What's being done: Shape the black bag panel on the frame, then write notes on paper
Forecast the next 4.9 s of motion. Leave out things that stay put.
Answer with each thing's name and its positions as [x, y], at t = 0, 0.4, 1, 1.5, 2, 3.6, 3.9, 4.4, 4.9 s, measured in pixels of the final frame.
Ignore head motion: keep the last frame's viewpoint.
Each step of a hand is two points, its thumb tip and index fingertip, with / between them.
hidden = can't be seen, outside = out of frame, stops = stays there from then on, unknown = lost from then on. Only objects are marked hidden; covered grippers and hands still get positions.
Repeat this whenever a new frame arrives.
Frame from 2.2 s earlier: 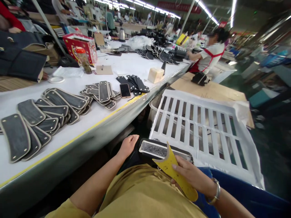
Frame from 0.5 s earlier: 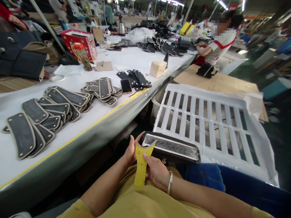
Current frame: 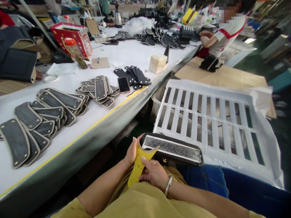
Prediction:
yellow plastic scraper: [140, 162] [143, 159] [145, 161] [149, 165] [170, 167] [143, 140] [150, 132] [143, 130] [136, 134]
black bag body on frame: [172, 151] [175, 149] [177, 152] [181, 158] [176, 162] [171, 162] [174, 159] [173, 161] [170, 157]
left hand: [134, 136]/[145, 134] [136, 135]/[146, 135] [140, 137]/[147, 138] [150, 141]/[147, 136] [136, 145]/[143, 141] [140, 154]/[142, 141] [140, 155]/[140, 142] [139, 152]/[141, 141] [141, 148]/[143, 144]
right hand: [141, 156]/[138, 162] [144, 155]/[139, 161] [145, 157]/[143, 163] [147, 160]/[146, 166] [169, 164]/[165, 163] [135, 139]/[133, 139] [141, 132]/[140, 133] [137, 129]/[137, 131] [129, 139]/[128, 137]

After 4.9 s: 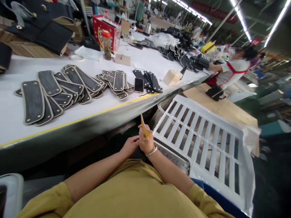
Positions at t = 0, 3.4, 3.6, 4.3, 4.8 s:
yellow plastic scraper: [145, 128] hidden hidden [182, 145] [182, 145]
black bag body on frame: [167, 156] hidden hidden [140, 151] [140, 151]
black studded base panel: [119, 81] [119, 81] [106, 70] [164, 165] [168, 162]
left hand: [143, 143]/[145, 141] [120, 82]/[118, 84] [110, 74]/[112, 77] [145, 145]/[143, 148] [148, 142]/[145, 146]

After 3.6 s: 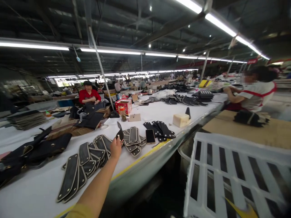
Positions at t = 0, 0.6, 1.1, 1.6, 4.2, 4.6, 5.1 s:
black studded base panel: [120, 131] outside outside outside outside outside outside
left hand: [120, 138]/[122, 139] outside outside outside outside outside outside

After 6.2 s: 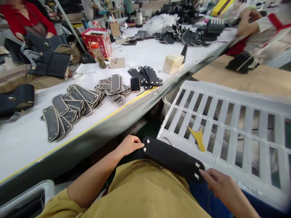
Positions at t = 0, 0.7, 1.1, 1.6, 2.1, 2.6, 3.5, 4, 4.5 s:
black bag body on frame: [163, 168] hidden hidden hidden hidden hidden [165, 171] [151, 161] [143, 154]
black studded base panel: [172, 159] [173, 157] [177, 159] [178, 160] [171, 157] [174, 159] [184, 164] [174, 158] [174, 154]
left hand: [144, 145]/[140, 148] [146, 144]/[147, 144] [156, 161]/[159, 150] [157, 162]/[161, 152] [189, 181]/[190, 170] [194, 181]/[203, 170] [185, 167]/[190, 146] [145, 141]/[141, 146] [147, 141]/[144, 145]
right hand: [199, 171]/[207, 183] [202, 169]/[209, 182] [204, 169]/[210, 182] [205, 171]/[211, 183] [209, 173]/[214, 185] [210, 173]/[215, 184] [218, 179]/[222, 177] [153, 158]/[158, 140] [151, 154]/[153, 138]

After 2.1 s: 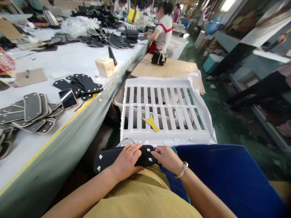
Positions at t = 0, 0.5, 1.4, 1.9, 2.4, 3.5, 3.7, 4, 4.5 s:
black bag body on frame: hidden hidden [130, 171] [116, 169] [106, 169] [103, 171] [103, 172] [104, 170] [113, 171]
black studded base panel: [124, 158] [127, 157] [132, 159] [126, 157] [123, 155] [122, 155] stops
left hand: [143, 168]/[141, 158] [148, 164]/[150, 151] [134, 160]/[133, 139] [90, 160]/[91, 167] [92, 159]/[92, 165] [93, 159]/[90, 165] [93, 161]/[89, 165] [92, 164]/[88, 165] [89, 168]/[94, 164]
right hand: [153, 151]/[158, 158] [155, 151]/[159, 157] [160, 151]/[163, 147] [107, 171]/[107, 149] [104, 169]/[102, 150] [103, 170]/[102, 150] [104, 171]/[102, 150] [112, 168]/[108, 151] [111, 168]/[103, 162]

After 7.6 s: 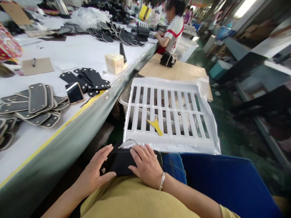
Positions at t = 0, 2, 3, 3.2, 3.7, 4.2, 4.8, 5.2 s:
black bag body on frame: [124, 176] [106, 175] [132, 179] [132, 180] [130, 187] [129, 185] [129, 182] [130, 175]
black studded base panel: [128, 162] [130, 160] [132, 164] [132, 164] [133, 167] [129, 168] [130, 166] [132, 160]
left hand: [113, 171]/[112, 148] [115, 161]/[116, 151] [102, 163]/[105, 153] [105, 161]/[106, 152] [123, 184]/[126, 167] [114, 186]/[118, 168] [110, 185]/[114, 170] [123, 178]/[126, 161]

